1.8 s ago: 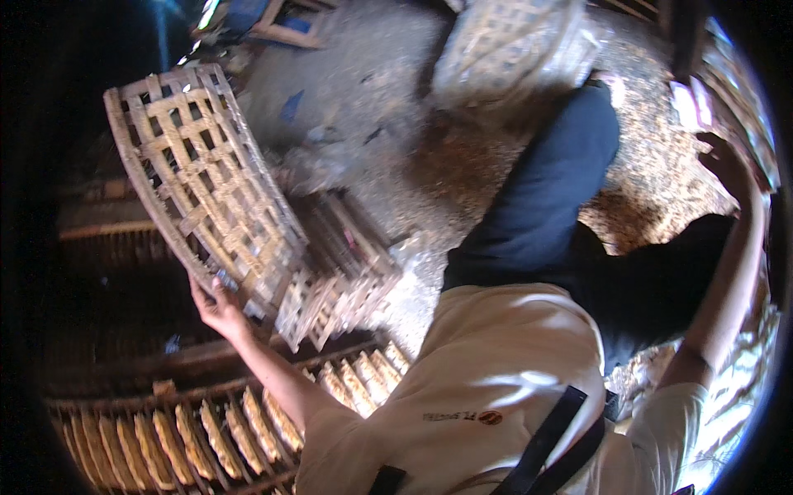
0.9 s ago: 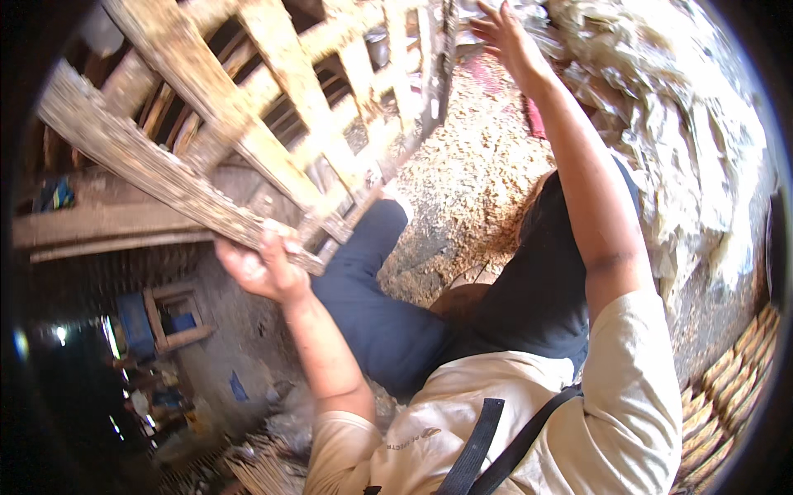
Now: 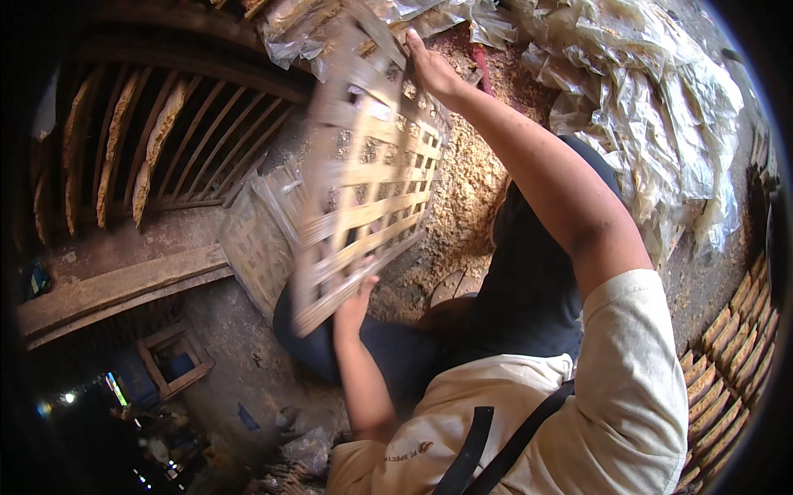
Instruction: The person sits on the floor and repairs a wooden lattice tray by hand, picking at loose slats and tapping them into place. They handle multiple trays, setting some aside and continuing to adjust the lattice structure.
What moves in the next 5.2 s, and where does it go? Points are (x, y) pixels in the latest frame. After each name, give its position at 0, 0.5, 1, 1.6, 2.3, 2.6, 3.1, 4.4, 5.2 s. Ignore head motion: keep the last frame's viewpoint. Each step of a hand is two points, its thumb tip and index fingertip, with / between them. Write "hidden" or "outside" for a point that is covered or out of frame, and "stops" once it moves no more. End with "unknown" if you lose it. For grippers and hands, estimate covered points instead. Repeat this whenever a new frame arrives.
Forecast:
woven bamboo lattice tray: (374, 179) (377, 188) (367, 165) (367, 158) (370, 155) (371, 154) (374, 153) (376, 147) (385, 145)
left hand: (376, 277)/(361, 261) (264, 289)/(227, 220) (309, 253)/(255, 195) (305, 252)/(251, 197) (309, 248)/(261, 181) (313, 246)/(264, 180) (316, 244)/(272, 175) (326, 229)/(292, 162) (343, 237)/(311, 159)
right hand: (408, 33)/(404, 56) (402, 51)/(393, 73) (449, 129)/(444, 129) (451, 119)/(452, 116) (421, 119)/(442, 107) (441, 110)/(458, 109) (429, 116)/(436, 112) (428, 95)/(434, 88) (460, 89)/(455, 92)

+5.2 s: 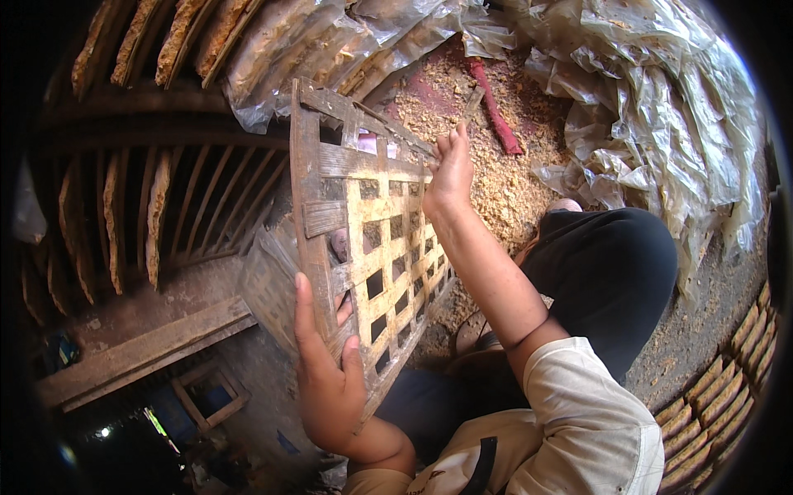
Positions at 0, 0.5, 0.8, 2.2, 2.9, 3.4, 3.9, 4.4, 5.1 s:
woven bamboo lattice tray: (378, 241) (379, 240) (378, 237) (383, 236) (386, 232) (384, 234) (405, 263) (378, 236) (357, 254)
left hand: (348, 348)/(297, 279) (346, 341)/(295, 278) (349, 341)/(296, 278) (356, 349)/(306, 275) (357, 340)/(306, 273) (366, 344)/(316, 270) (376, 344)/(329, 266) (327, 340)/(267, 266) (302, 329)/(241, 275)
right hand: (462, 130)/(457, 128) (441, 136)/(441, 127) (435, 131)/(429, 112) (475, 140)/(436, 87) (431, 153)/(431, 123) (411, 166)/(410, 117) (363, 157)/(359, 75) (441, 202)/(451, 196) (448, 242)/(466, 234)

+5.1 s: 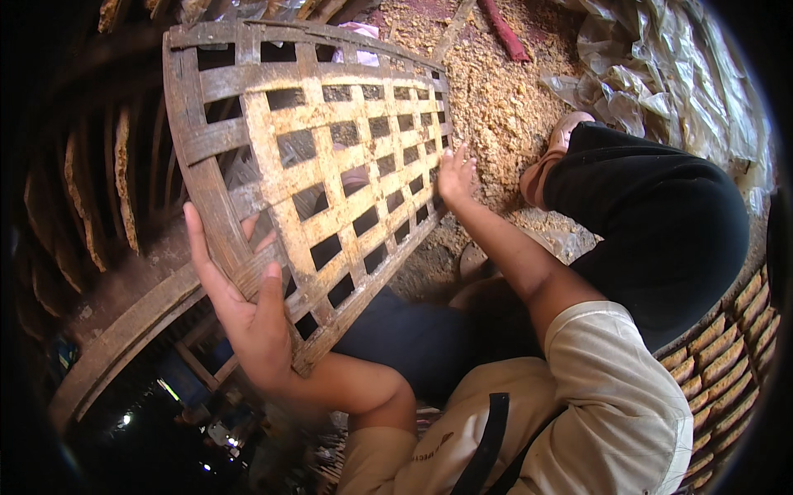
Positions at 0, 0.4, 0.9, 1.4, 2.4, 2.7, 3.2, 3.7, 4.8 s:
woven bamboo lattice tray: (337, 161) (342, 180) (336, 194) (326, 201) (321, 217) (321, 226) (310, 247) (301, 262) (306, 261)
left hand: (274, 267)/(193, 211) (262, 249)/(196, 204) (264, 251)/(202, 205) (261, 256)/(199, 216) (262, 258)/(206, 210) (259, 262)/(205, 214) (265, 259)/(209, 206) (273, 269)/(200, 211) (278, 266)/(195, 209)
right hand: (447, 155)/(466, 147) (347, 238)/(349, 190) (468, 187)/(472, 159) (470, 193)/(460, 165) (459, 191)/(472, 166) (447, 200)/(449, 172) (454, 197)/(463, 168) (431, 208)/(438, 173) (433, 200)/(432, 181)

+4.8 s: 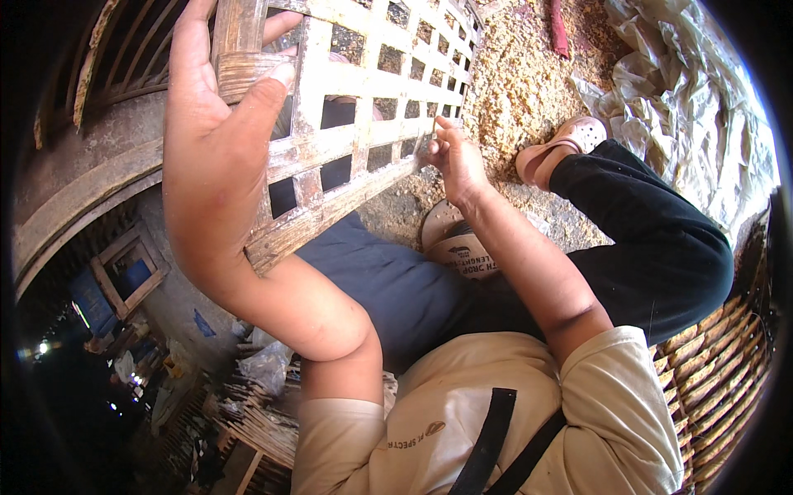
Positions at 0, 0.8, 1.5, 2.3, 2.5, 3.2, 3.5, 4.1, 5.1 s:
woven bamboo lattice tray: (365, 87) (379, 87) (366, 100) (354, 98) (358, 95) (363, 92) (352, 101) (346, 115) (359, 102)
left hand: (324, 68)/outside (340, 54)/outside (325, 72)/outside (311, 74)/outside (310, 71)/outside (321, 67)/outside (301, 73)/outside (300, 63)/outside (314, 68)/outside
right hand: (437, 137)/(438, 121) (427, 152)/(437, 117) (426, 157)/(419, 149) (409, 157)/(409, 147) (423, 142)/(424, 135) (420, 150)/(419, 137) (419, 145)/(427, 128) (418, 156)/(422, 127) (418, 152)/(425, 120)

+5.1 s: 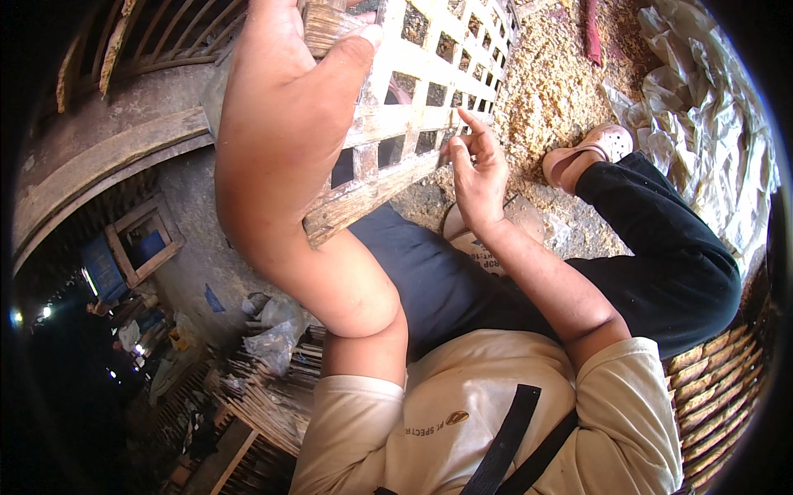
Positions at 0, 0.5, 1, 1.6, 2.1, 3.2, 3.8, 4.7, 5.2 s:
woven bamboo lattice tray: (418, 74) (410, 74) (411, 69) (431, 64) (462, 51) (541, 43) (513, 64) (540, 46) outside
left hand: (382, 34)/outside (384, 32)/outside (380, 28)/outside (399, 32)/outside (419, 33)/outside (472, 60)/outside (475, 41)/outside (507, 50)/outside (521, 26)/outside
right hand: (452, 141)/(460, 110) (460, 140)/(468, 108) (437, 136)/(443, 100) (450, 140)/(460, 101) (443, 147)/(449, 97) (554, 173)/(518, 112) (488, 203)/(464, 154) (514, 220)/(500, 142) (490, 178)/(506, 123)

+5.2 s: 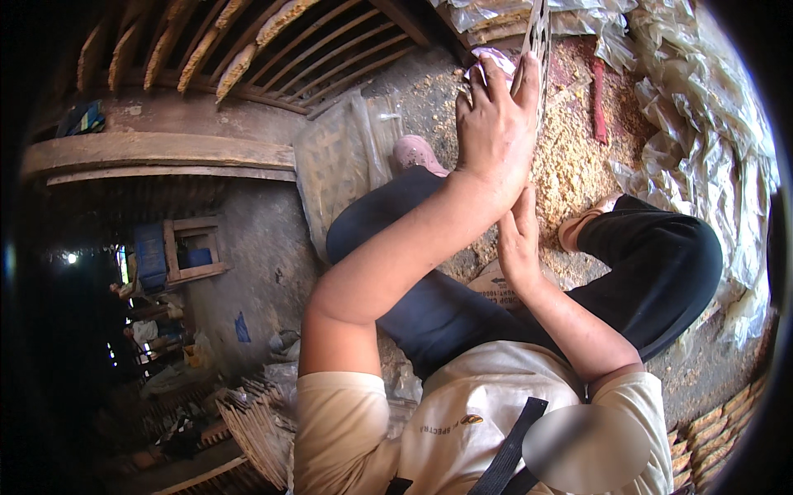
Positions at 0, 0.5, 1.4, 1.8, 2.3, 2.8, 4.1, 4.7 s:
woven bamboo lattice tray: (540, 80) (518, 108) (518, 106) (530, 41) (492, 99) (508, 99) (497, 107) (526, 68)
left hand: (509, 110)/(521, 53) (469, 106)/(488, 62) (481, 120)/(506, 76) (481, 95)/(497, 59) (455, 103)/(464, 66) (482, 110)/(496, 66) (436, 128)/(451, 90) (492, 128)/(501, 102)
right hand: (498, 204)/(508, 171) (506, 167)/(504, 156) (476, 197)/(473, 183) (467, 136)/(383, 75) (557, 69)/(554, 40) (564, 135)/(520, 120) (464, 209)/(480, 180) (533, 142)/(547, 121)

